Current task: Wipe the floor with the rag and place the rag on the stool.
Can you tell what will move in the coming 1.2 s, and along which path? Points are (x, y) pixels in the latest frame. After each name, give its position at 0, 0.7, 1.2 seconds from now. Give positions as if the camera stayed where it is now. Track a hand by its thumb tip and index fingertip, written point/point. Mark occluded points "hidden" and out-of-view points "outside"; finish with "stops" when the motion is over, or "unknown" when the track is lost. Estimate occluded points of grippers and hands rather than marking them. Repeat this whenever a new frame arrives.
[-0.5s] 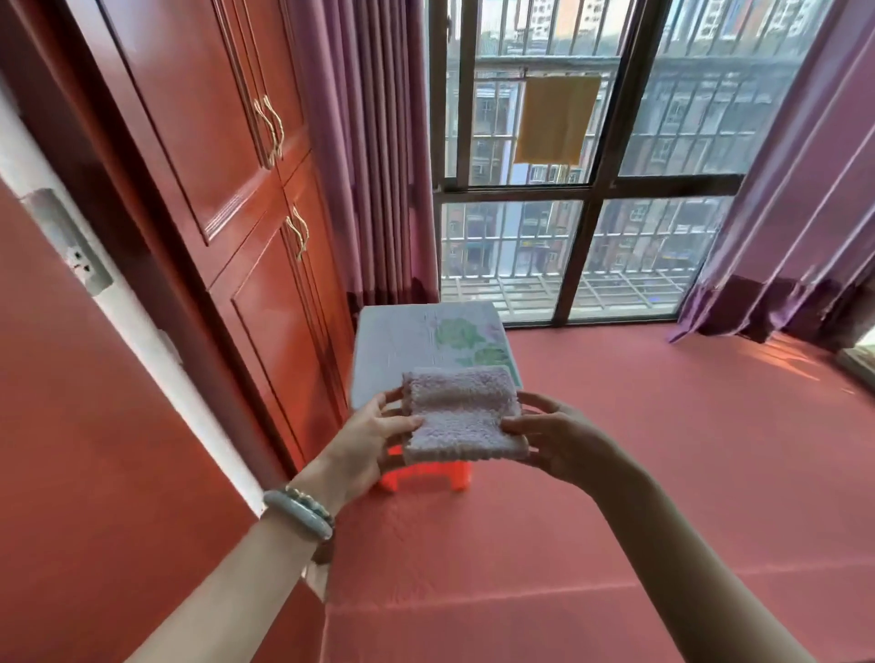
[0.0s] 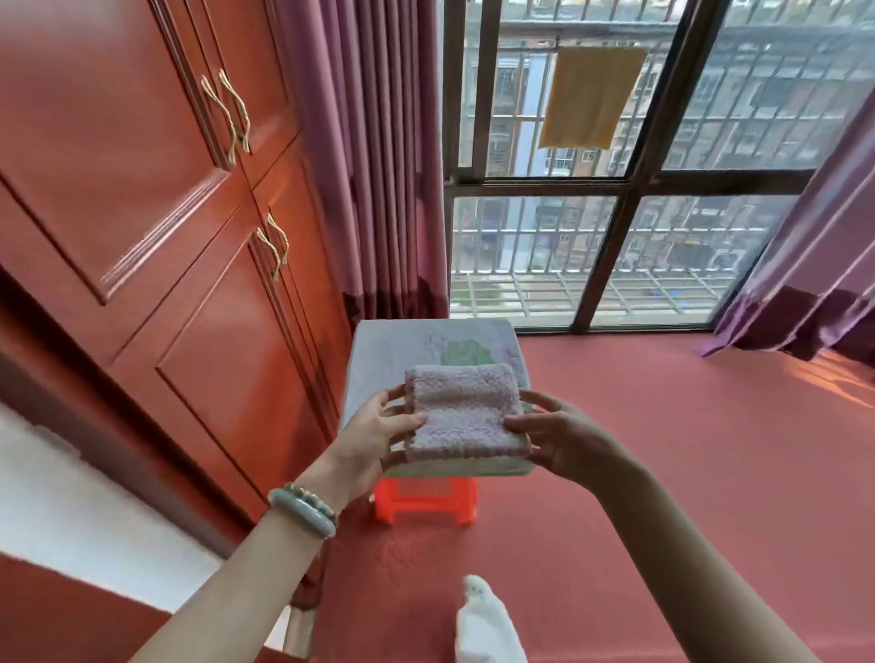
folded pale pink rag: (465, 411) (447, 333) (434, 370)
left hand: (428, 420)/(423, 392) (426, 340)/(418, 324) (419, 372)/(411, 361)
right hand: (503, 430)/(497, 396) (472, 339)/(468, 328) (453, 378)/(454, 368)

